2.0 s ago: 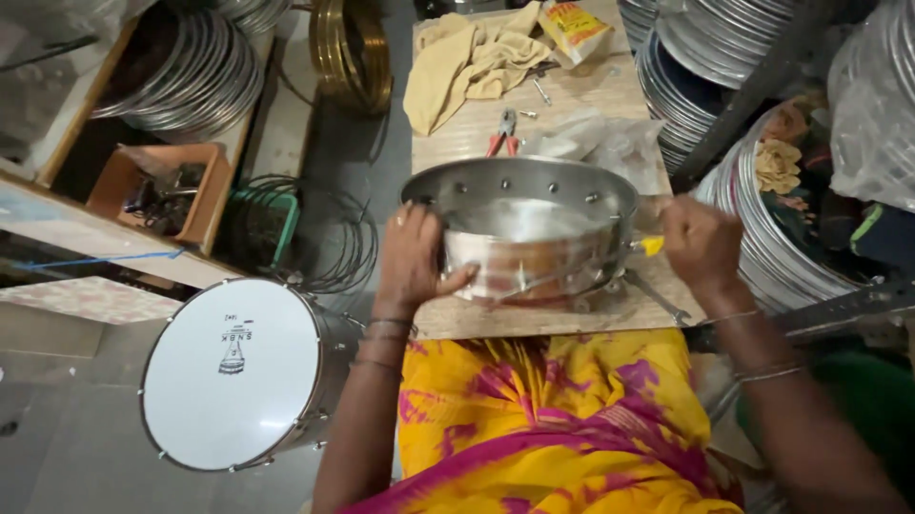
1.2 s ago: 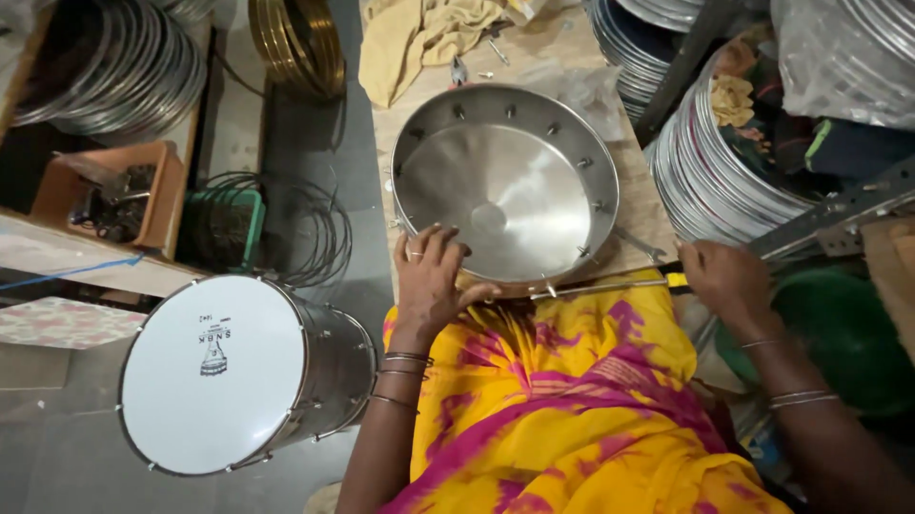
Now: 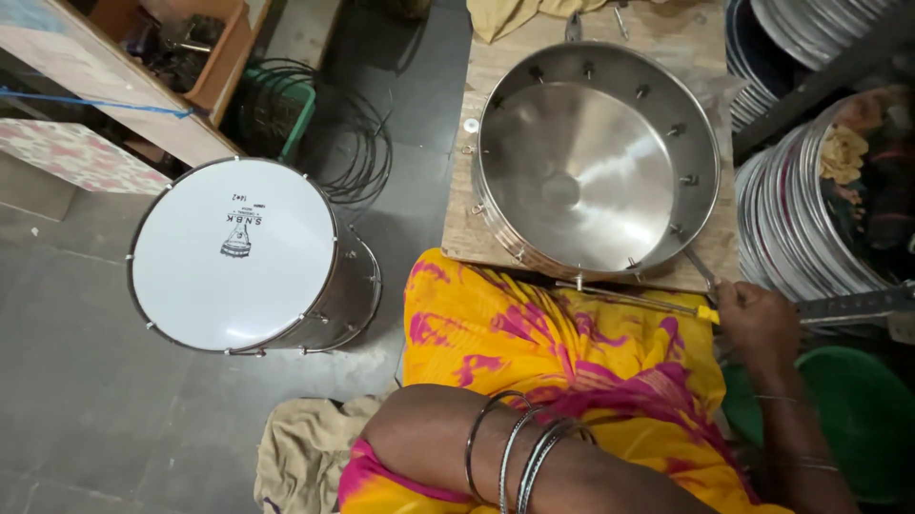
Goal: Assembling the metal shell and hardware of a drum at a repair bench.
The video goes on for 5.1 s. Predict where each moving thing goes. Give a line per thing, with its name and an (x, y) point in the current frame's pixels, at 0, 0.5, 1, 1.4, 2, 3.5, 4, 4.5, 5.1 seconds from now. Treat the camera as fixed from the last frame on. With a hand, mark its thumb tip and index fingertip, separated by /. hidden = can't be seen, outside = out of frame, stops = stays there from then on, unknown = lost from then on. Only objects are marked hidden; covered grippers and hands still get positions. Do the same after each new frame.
shiny steel drum shell: (596, 161) (596, 161) (596, 161) (597, 168) (605, 187) (647, 148) (641, 160) (629, 160) (631, 178)
long yellow-handled screwdriver: (668, 306) (661, 311) (666, 317) (652, 315) (702, 287) hidden hidden (772, 78) (722, 142)
left hand: (533, 261)/(534, 236) (631, 254)/(629, 214) (733, 285)/(718, 234) (578, 265)/(557, 234) (585, 246)/(566, 226) (692, 24)/(598, 82) (687, 19)/(606, 61) (614, 54)/(572, 54) (605, 69)/(566, 67)
right hand: (721, 282)/(731, 296) (714, 286)/(718, 300) (710, 292)/(716, 318) (694, 337)/(706, 327) (798, 276)/(798, 283) unknown

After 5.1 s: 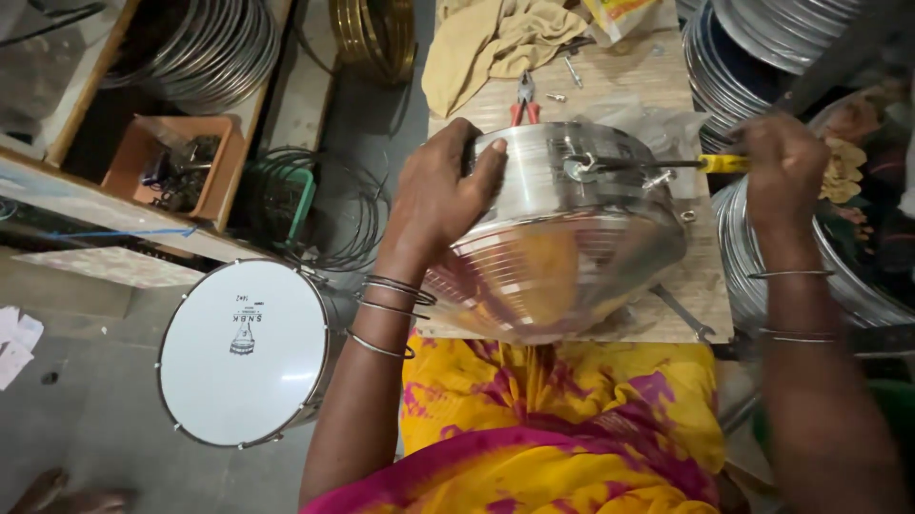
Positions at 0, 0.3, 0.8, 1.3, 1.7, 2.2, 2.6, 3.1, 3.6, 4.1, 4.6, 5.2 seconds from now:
shiny steel drum shell: (558, 231) (554, 235) (555, 236) (559, 243) (586, 254) (582, 260) (568, 252) (549, 252) (548, 269) (552, 258) (569, 258) (573, 268)
long yellow-handled screwdriver: (672, 164) (672, 165) (709, 140) (696, 193) (709, 215) (715, 251) (712, 219) (743, 184) (716, 231) (715, 227) (725, 289) (695, 342)
left hand: (502, 146)/(477, 143) (494, 150)/(472, 149) (496, 152)/(473, 149) (518, 166)/(500, 131) (579, 284)/(548, 138) (573, 293)/(549, 139) (583, 278)/(541, 136) (572, 275)/(523, 139) (568, 241)/(503, 159) (525, 139)/(482, 166) (551, 140)/(510, 165) (543, 136)/(524, 156)
right hand: (767, 122)/(749, 135) (697, 176)/(724, 165) (731, 147)/(789, 130) (714, 206)/(740, 205) (735, 228)/(759, 215) (741, 273)/(736, 272) (736, 234)/(765, 225) (771, 204)/(826, 179) (741, 246)/(780, 243) (742, 252)/(769, 257) (795, 350)/(780, 368) (768, 403)/(726, 383)

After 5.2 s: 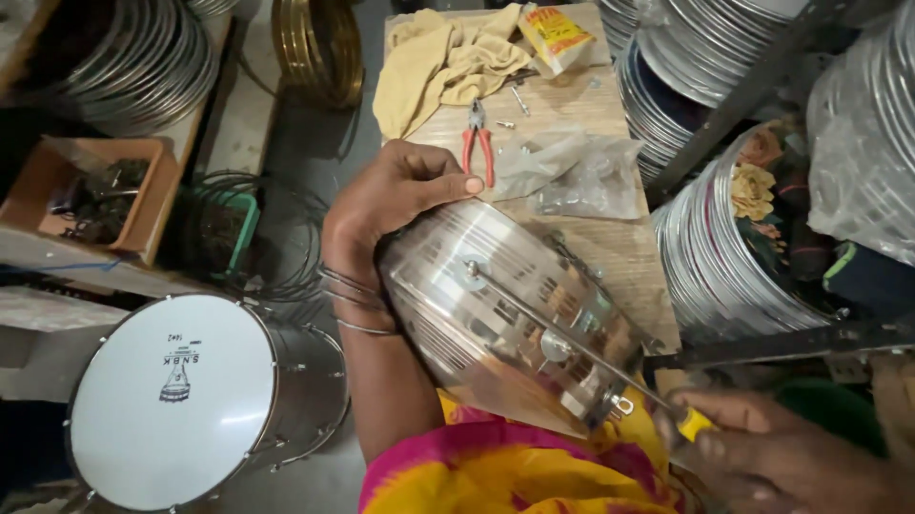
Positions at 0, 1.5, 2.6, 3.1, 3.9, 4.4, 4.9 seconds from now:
shiny steel drum shell: (508, 317) (490, 339) (511, 310) (490, 325) (485, 319) (506, 312) (507, 293)
long yellow-handled screwdriver: (629, 381) (626, 330) (689, 221) (687, 177) (715, 127) hidden hidden
left hand: (473, 186)/(457, 204) (436, 241)/(415, 223) (461, 184)/(432, 212) (477, 318)/(445, 199) (425, 236)/(422, 215) (459, 215)/(459, 201) (485, 214)/(447, 212)
right hand: (695, 443)/(659, 421) (705, 385)/(670, 355) (743, 252)/(795, 238) (752, 187)/(789, 173) (771, 150)/(820, 135) unknown

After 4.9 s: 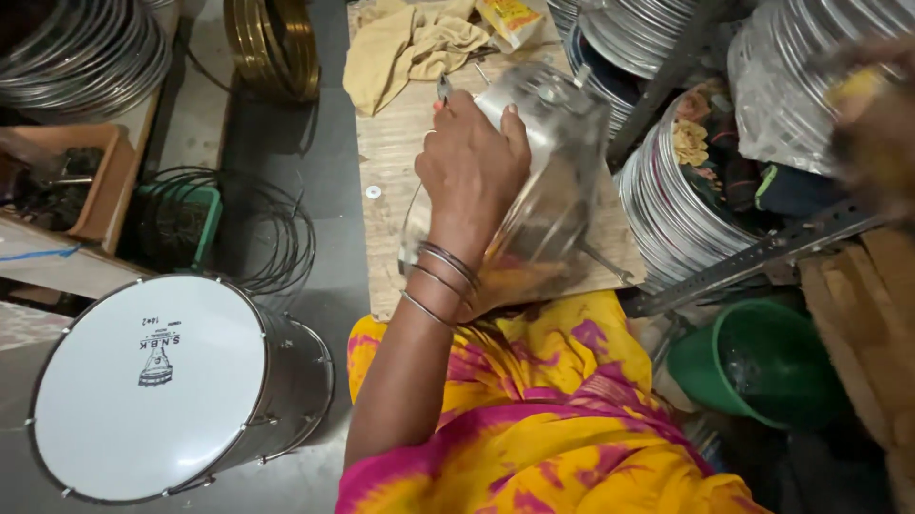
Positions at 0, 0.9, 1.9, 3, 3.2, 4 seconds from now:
shiny steel drum shell: (529, 186) (528, 194) (545, 204) (543, 212) (538, 200) (567, 200)
long yellow-handled screwdriver: hidden (667, 207) (670, 196) (613, 247) (586, 217) (544, 181)
left hand: (510, 111)/(473, 116) (587, 200)/(535, 197) (611, 220)/(564, 201) (578, 269)/(596, 263) (539, 293)/(514, 325) (551, 301)/(539, 264)

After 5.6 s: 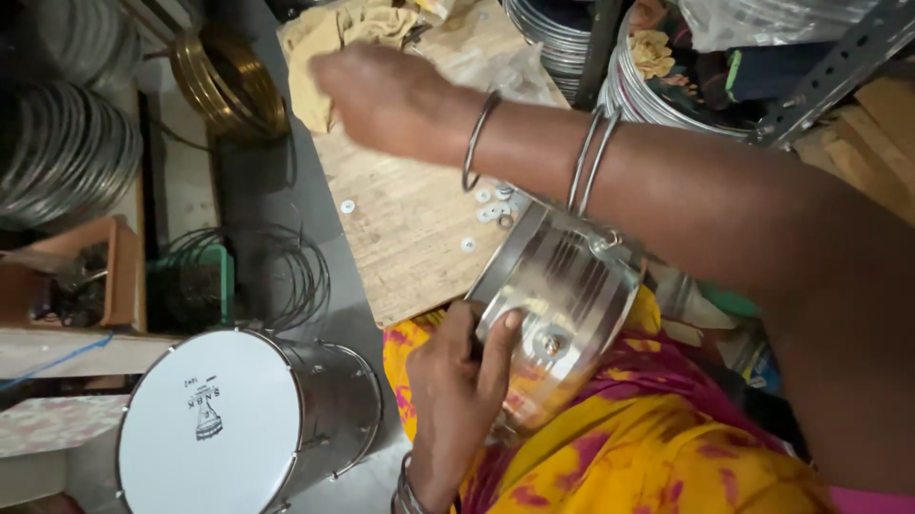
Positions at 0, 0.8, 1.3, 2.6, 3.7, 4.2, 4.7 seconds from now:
shiny steel drum shell: (552, 307) (515, 238) (428, 201) (419, 188) (403, 182) (372, 166) (366, 155)
long yellow-handled screwdriver: hidden hidden (472, 80) hidden (638, 288) (660, 220) (510, 161)
left hand: (514, 312)/(488, 332) (427, 268)/(424, 288) (339, 211)/(330, 252) (411, 280)/(387, 274) (437, 220)/(421, 229) (284, 158)/(303, 193) (273, 137)/(289, 169)

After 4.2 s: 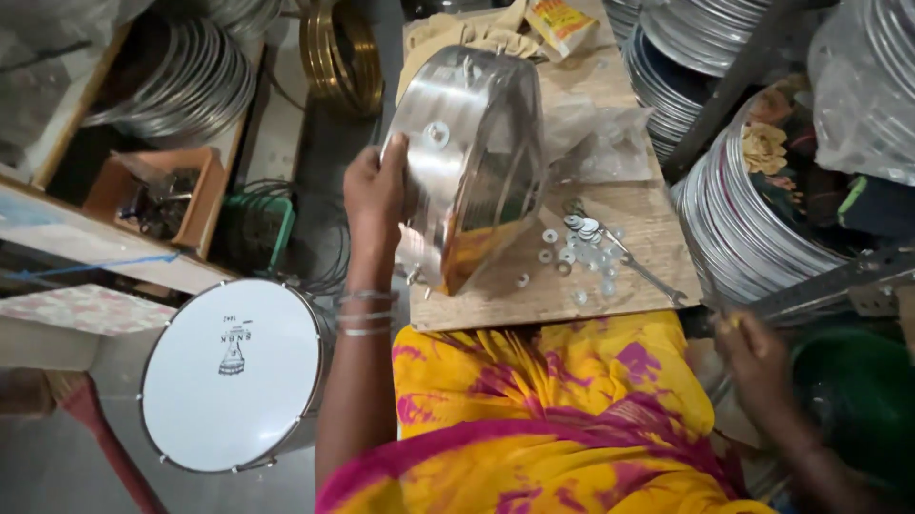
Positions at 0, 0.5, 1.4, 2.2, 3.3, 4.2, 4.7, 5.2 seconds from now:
shiny steel drum shell: (465, 168) (462, 157) (464, 159) (468, 154) (466, 169) (473, 211) (483, 219) (473, 212)
long yellow-handled screwdriver: (715, 303) (593, 202) (545, 178) (487, 203) (621, 207) (722, 289) (711, 297) (677, 297)
left hand: (395, 139)/(398, 173) (391, 118)/(391, 149) (406, 116)/(403, 146) (406, 111)/(403, 136) (390, 148)/(389, 175) (493, 243)/(465, 252) (535, 310)/(517, 306) (521, 290)/(504, 273)
right hand: (724, 329)/(717, 335) (640, 257)/(638, 219) (582, 229)/(578, 189) (495, 230)/(491, 240) (643, 257)/(627, 262) (720, 326)/(710, 318) (714, 329)/(704, 325) (686, 328)/(681, 318)

